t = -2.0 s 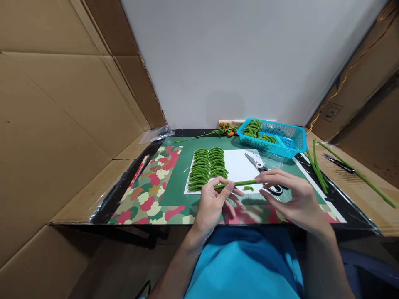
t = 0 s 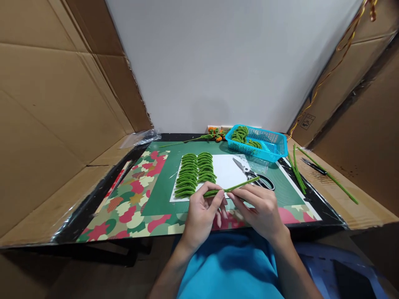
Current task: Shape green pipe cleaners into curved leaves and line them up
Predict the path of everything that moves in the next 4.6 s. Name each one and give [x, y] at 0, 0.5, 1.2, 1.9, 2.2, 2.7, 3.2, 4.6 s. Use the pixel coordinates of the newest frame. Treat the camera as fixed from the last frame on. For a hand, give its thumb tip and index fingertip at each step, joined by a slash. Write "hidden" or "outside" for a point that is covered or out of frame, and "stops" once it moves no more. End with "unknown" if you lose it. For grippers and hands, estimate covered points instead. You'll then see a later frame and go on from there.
green pipe cleaner: [227, 190] [228, 195] [232, 199] [233, 208] [232, 199] [229, 200] [233, 196] [230, 194]
left hand: [227, 190]/[223, 193] [229, 196]/[226, 199] [232, 199]/[232, 204] [238, 209]/[235, 212] [235, 198]/[232, 202] [233, 197]/[230, 202] [230, 195]/[232, 198] [227, 198]/[229, 200]
right hand: [231, 194]/[229, 198] [239, 200]/[231, 201] [236, 206]/[230, 208] [242, 208]/[234, 213] [243, 201]/[236, 202] [240, 202]/[231, 198] [242, 197]/[230, 197] [234, 194]/[229, 199]

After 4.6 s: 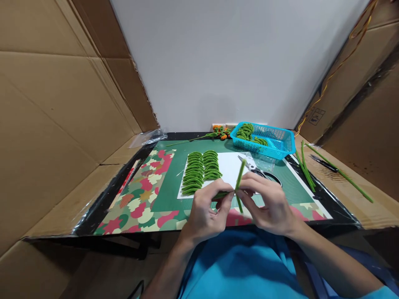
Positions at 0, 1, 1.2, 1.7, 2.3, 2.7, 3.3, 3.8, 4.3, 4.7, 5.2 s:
green pipe cleaner: [236, 190] [246, 187] [246, 183] [242, 177] [236, 183] [230, 186] [234, 183] [239, 186] [237, 189] [239, 189] [229, 185]
left hand: [233, 194]/[235, 196] [233, 184]/[226, 192] [232, 182]/[228, 186] [231, 183]/[229, 188] [228, 179]/[227, 186] [233, 182]/[231, 197] [236, 186]/[238, 190] [245, 196]/[244, 198] [241, 198]/[237, 209] [244, 200]/[236, 211] [236, 187]/[232, 189]
right hand: [240, 191]/[235, 195] [241, 184]/[246, 197] [242, 179]/[244, 194] [246, 177]/[245, 175] [236, 186]/[234, 191] [230, 194]/[230, 203] [236, 181]/[231, 184] [237, 177]/[239, 191] [234, 182]/[237, 194] [235, 182]/[245, 197] [234, 182]/[233, 178]

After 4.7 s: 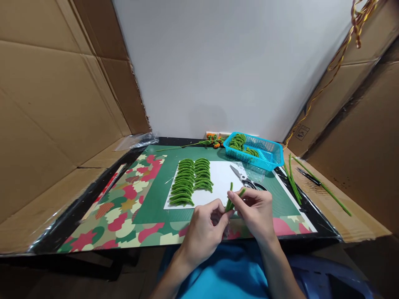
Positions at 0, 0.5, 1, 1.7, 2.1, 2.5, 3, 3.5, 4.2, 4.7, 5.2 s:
green pipe cleaner: [231, 201] [221, 197] [223, 198] [221, 199] [220, 198] [218, 200] [219, 199] [218, 199] [218, 197] [220, 199] [221, 204]
left hand: [236, 213]/[227, 225] [228, 199]/[224, 201] [225, 197]/[222, 202] [223, 197]/[221, 202] [220, 194]/[218, 204] [217, 194]/[215, 203] [219, 194]/[217, 204] [219, 195]/[217, 205] [221, 195]/[217, 203] [229, 201]/[226, 207] [230, 204]/[229, 211]
right hand: [228, 194]/[236, 210] [227, 193]/[226, 189] [231, 190]/[234, 186] [228, 192]/[232, 189] [225, 195]/[224, 194] [223, 196]/[221, 198] [223, 196]/[220, 199] [222, 195]/[220, 199] [225, 197]/[227, 192] [228, 196]/[225, 198] [231, 199]/[222, 185]

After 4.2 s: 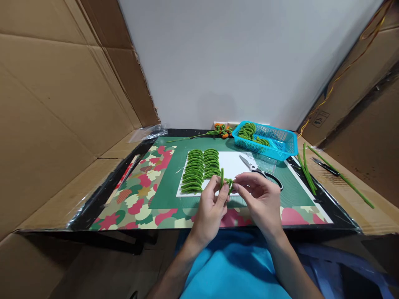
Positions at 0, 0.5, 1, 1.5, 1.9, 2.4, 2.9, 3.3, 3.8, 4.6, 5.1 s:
green pipe cleaner: [227, 184] [229, 187] [230, 192] [230, 190] [227, 190] [223, 188] [220, 186] [221, 187] [224, 190] [223, 190] [221, 187]
left hand: [230, 183]/[226, 191] [238, 189]/[235, 194] [239, 192]/[238, 198] [237, 189]/[235, 198] [234, 188]/[234, 191] [232, 184]/[227, 188] [231, 181]/[226, 185] [230, 183]/[227, 186] [234, 189]/[229, 194] [232, 187]/[231, 193] [233, 185]/[230, 187]
right hand: [234, 185]/[236, 180] [237, 184]/[234, 186] [240, 187]/[231, 173] [245, 186]/[229, 179] [241, 185]/[234, 185] [238, 186]/[231, 188] [235, 186]/[230, 188] [237, 188]/[231, 187] [239, 190]/[233, 193] [239, 189]/[233, 194] [238, 194]/[227, 185]

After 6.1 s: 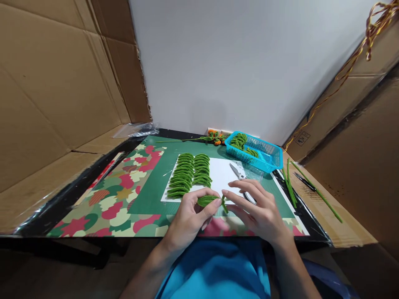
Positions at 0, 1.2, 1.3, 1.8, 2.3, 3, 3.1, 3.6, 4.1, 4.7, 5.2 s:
green pipe cleaner: [211, 200] [207, 212] [209, 217] [206, 208] [208, 212] [208, 209] [207, 211] [212, 208] [210, 210] [208, 211] [210, 209]
left hand: [224, 198]/[223, 201] [223, 210]/[222, 212] [219, 213]/[222, 215] [219, 204]/[219, 206] [222, 214]/[221, 216] [224, 205]/[221, 211] [222, 207]/[221, 213] [223, 203]/[221, 213] [219, 215]/[225, 222] [227, 208]/[222, 211] [224, 206]/[225, 210]
right hand: [230, 206]/[221, 194] [223, 206]/[236, 223] [223, 201]/[237, 220] [224, 205]/[230, 218] [227, 212]/[228, 222] [228, 206]/[229, 216] [225, 206]/[232, 219] [227, 208]/[229, 219] [222, 204]/[235, 218] [228, 212]/[235, 222] [227, 206]/[233, 216]

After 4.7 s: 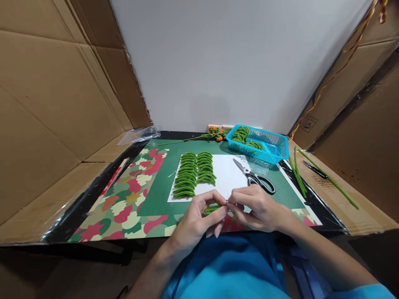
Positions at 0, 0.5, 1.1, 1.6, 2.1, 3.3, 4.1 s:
green pipe cleaner: [212, 209] [214, 206] [215, 206] [216, 205] [221, 203] [229, 200] [231, 193]
left hand: [230, 205]/[226, 208] [228, 202]/[230, 207] [227, 210]/[232, 213] [235, 199]/[230, 207] [232, 200]/[234, 203] [238, 205]/[230, 218] [232, 198]/[229, 214]
right hand: [232, 208]/[239, 218] [231, 202]/[237, 212] [230, 199]/[240, 214] [234, 201]/[237, 210] [236, 196]/[241, 208] [229, 195]/[224, 194] [237, 184]/[230, 177]

